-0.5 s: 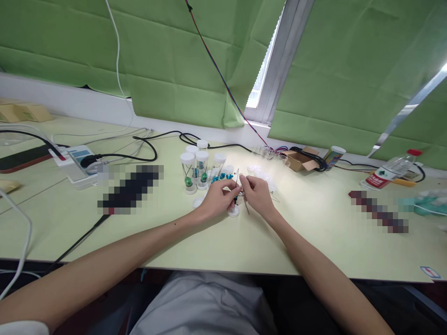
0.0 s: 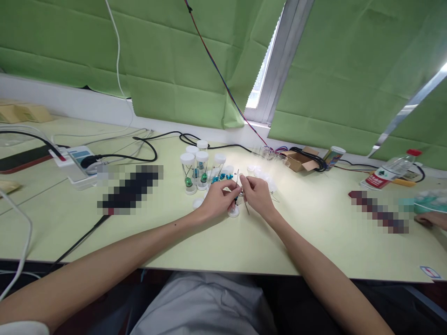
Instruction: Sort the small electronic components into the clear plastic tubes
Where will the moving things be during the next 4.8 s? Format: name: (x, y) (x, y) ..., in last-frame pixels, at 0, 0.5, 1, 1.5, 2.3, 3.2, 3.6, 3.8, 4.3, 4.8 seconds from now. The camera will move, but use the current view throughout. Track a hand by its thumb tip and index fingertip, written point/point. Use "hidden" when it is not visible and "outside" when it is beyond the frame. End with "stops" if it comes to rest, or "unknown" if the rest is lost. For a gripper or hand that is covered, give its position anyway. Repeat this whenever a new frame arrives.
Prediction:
right hand: (241, 175)/(247, 194) (243, 171)/(246, 195) (247, 171)/(246, 196) (246, 173)/(246, 195) (245, 175)/(247, 192) (241, 174)/(244, 198) (241, 174)/(246, 200) (240, 173)/(245, 199) (241, 173)/(245, 188) (240, 177)/(243, 180)

